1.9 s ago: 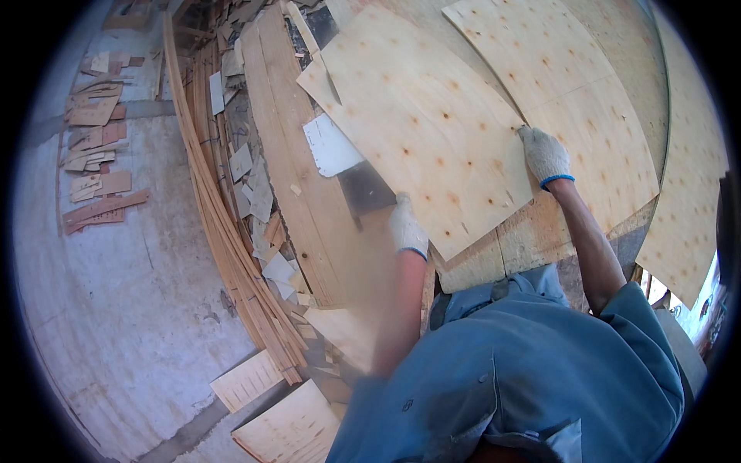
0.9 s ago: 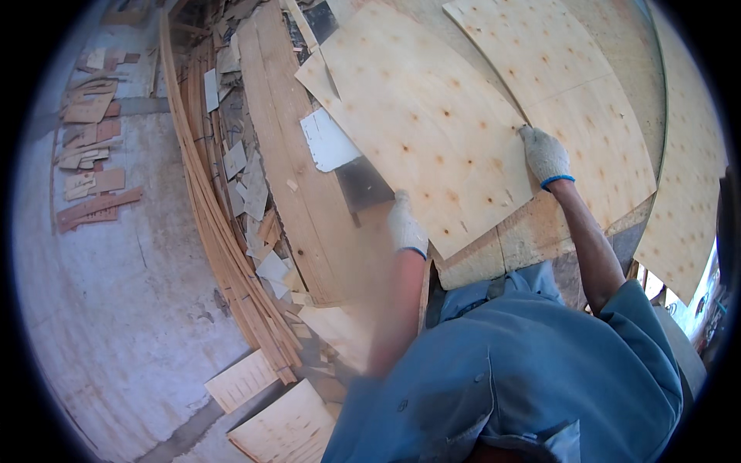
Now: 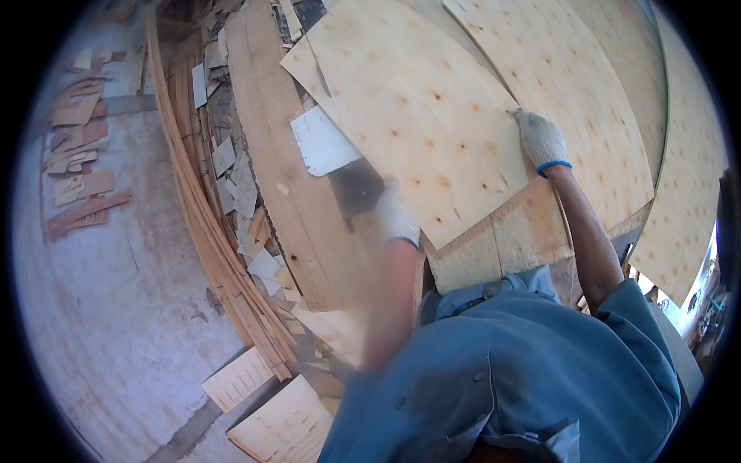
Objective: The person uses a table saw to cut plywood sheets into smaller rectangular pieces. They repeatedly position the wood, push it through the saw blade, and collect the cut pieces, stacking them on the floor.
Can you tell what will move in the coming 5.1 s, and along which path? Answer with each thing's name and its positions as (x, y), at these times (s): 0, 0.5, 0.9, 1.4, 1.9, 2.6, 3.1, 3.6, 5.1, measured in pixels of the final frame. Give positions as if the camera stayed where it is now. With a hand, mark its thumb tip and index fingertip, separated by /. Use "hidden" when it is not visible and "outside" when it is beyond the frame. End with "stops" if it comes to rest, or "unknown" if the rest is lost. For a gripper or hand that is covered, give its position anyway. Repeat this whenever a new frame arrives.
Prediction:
knotted plywood panel: (411, 110) (408, 106) (406, 95) (402, 85) (456, 82) (447, 86) (452, 88) (467, 91) (699, 310)
small triangular plywood offcut: hidden hidden (300, 50) (300, 50) (300, 50) (298, 68) (197, 227) hidden hidden
left hand: (393, 179)/(401, 176) (389, 172)/(398, 171) (384, 159)/(393, 159) (379, 147)/(387, 149) (284, 143)/(292, 148) (300, 45)/(283, 33) (206, 238)/(190, 228) (374, 287)/(368, 278) (645, 302)/(641, 291)
right hand: (523, 122)/(518, 117) (518, 113)/(519, 111) (511, 99)/(515, 102) (503, 83)/(510, 88) (554, 78)/(557, 90) (560, 93)/(562, 101) (554, 82)/(558, 94) (552, 89)/(549, 88) (671, 356)/(672, 356)

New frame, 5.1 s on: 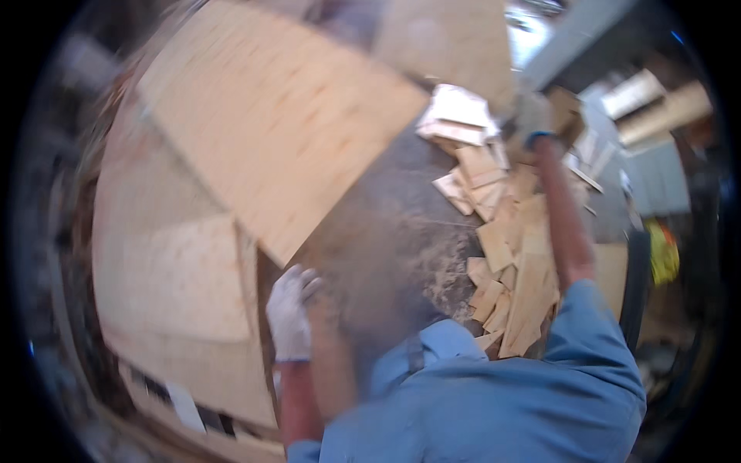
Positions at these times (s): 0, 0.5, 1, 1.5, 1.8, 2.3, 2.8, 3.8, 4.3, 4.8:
rectangular plywood sheet: (185, 278) (185, 278) (174, 303) (176, 303) (192, 318) (230, 331) (244, 390) (251, 451) (249, 450) (253, 457)
left hand: (294, 279)/(299, 269) (286, 355)/(287, 349) (246, 354)/(243, 350) (254, 354)/(257, 349) (241, 389)/(248, 384) (290, 390)/(294, 381) (303, 436)/(308, 428) outside outside outside
right hand: (520, 100)/(523, 97) (338, 272)/(343, 277) (215, 245)/(215, 228) (212, 241)/(224, 230) (239, 286)/(251, 275) (286, 268)/(301, 268) (296, 338)/(307, 340) (290, 442)/(297, 437) (287, 446)/(294, 443) (277, 457)/(284, 453)

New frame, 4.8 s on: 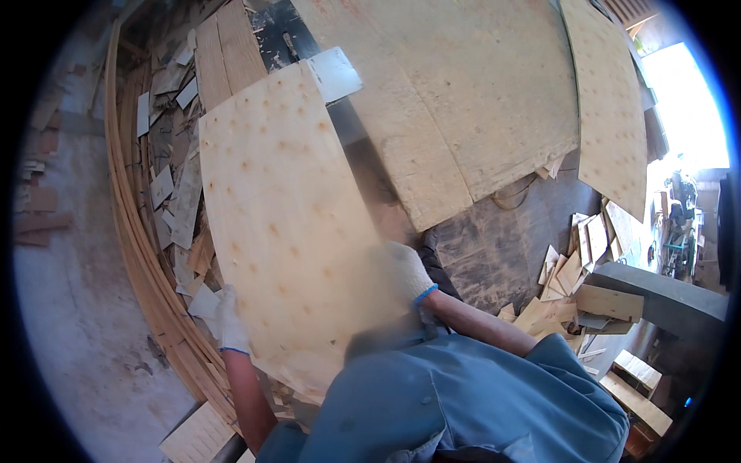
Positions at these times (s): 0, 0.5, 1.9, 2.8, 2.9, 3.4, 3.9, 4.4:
rectangular plywood sheet: (292, 220) (291, 209) (345, 239) (459, 146) (458, 133) (429, 98) (421, 88) (420, 81)
left hand: (228, 287)/(239, 283) (220, 281)/(233, 272) (302, 315)/(314, 305) (351, 222)/(362, 211) (364, 211)/(371, 202) (367, 185)/(367, 180) (363, 172)/(365, 171) (352, 161)/(354, 160)
right hand: (373, 257)/(373, 262) (366, 252)/(370, 252) (455, 237)/(449, 238) (589, 175)/(569, 174) (584, 163)/(564, 161) (523, 115)/(512, 119) (517, 104)/(508, 108) (517, 98)/(508, 103)

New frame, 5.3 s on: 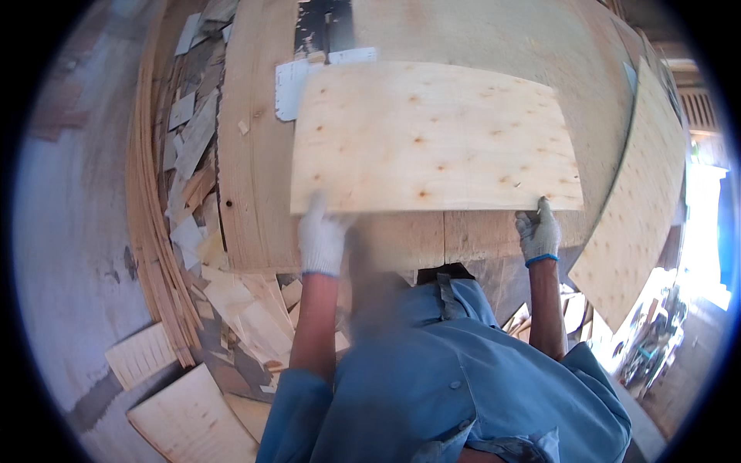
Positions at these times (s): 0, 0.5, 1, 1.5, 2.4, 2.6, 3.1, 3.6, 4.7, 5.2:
rectangular plywood sheet: (438, 139) (313, 186) (294, 188) (300, 178) (326, 137) (327, 135) (329, 130) (323, 124) (343, 139) (341, 130)
left hand: (314, 197)/(317, 188) (231, 263)/(243, 250) (239, 256)/(246, 247) (246, 250)/(252, 240) (259, 201)/(265, 195) (260, 201)/(267, 194) (264, 197)/(270, 192) (251, 184)/(260, 179) (268, 205)/(277, 198) (270, 195)/(277, 188)
right hand: (541, 199)/(529, 201) (375, 268)/(372, 269) (434, 222)/(436, 217) (438, 198)/(437, 208) (462, 170)/(462, 184) (464, 166)/(462, 179) (467, 157)/(466, 171) (468, 145)/(464, 165) (427, 190)/(419, 187) (429, 178)/(418, 175)

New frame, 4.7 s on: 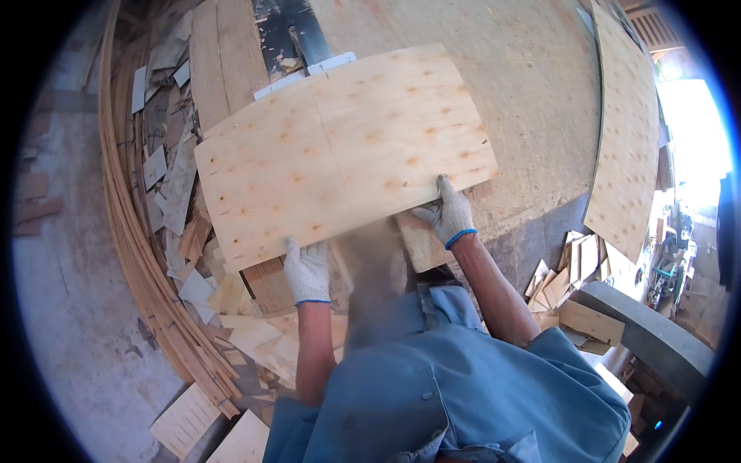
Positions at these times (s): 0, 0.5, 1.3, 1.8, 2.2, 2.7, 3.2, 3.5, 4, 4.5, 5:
rectangular plywood sheet: (345, 150) (341, 142) (338, 127) (333, 122) (337, 125) (334, 116) (327, 107) (326, 102) (322, 85) (316, 75) (307, 61)
left hand: (288, 238)/(293, 227) (286, 227)/(290, 217) (278, 206)/(286, 196) (278, 199)/(283, 190) (278, 202)/(285, 192) (273, 192)/(279, 183) (272, 175)/(275, 170) (270, 169)/(273, 162) (262, 151)/(268, 149) (258, 139)/(264, 138) (259, 118)/(262, 119)
right hand: (440, 180)/(430, 179) (440, 168)/(426, 169) (424, 158)/(415, 156) (387, 175)/(400, 155) (398, 163)/(395, 160) (398, 144)/(390, 148) (387, 140)/(386, 136) (383, 132)/(383, 128) (379, 109)/(378, 109) (371, 102)/(375, 95) (365, 77)/(368, 74)

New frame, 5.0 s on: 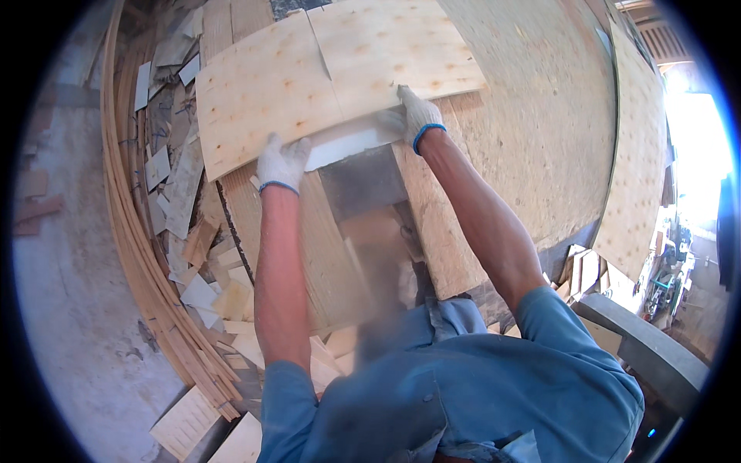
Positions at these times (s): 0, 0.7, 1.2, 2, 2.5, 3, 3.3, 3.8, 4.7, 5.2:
rectangular plywood sheet: (336, 72) (330, 54) (381, 20) (464, 145) (464, 145) (464, 145) (464, 145) (464, 145) (457, 146) (428, 205)
square plywood piece: hidden hidden (261, 56) (312, 278) (370, 264) (586, 320) (633, 328) hidden hidden hidden
left hand: (280, 131)/(281, 130) (273, 109)/(281, 114) (268, 90)/(276, 92) (342, 351)/(350, 339) (384, 354)/(380, 336) (504, 343)/(498, 337) (507, 295)/(496, 291) (440, 283)/(436, 279) (412, 240)/(408, 234) (423, 298)/(412, 282)
right hand: (398, 95)/(398, 91) (400, 65)/(392, 71) (387, 41)/(385, 47) (410, 304)/(408, 301) (424, 314)/(418, 304) (575, 352)/(571, 348) (604, 346)/(608, 342) (544, 297)/(542, 294) (525, 163)/(527, 163) (483, 285)/(483, 290)

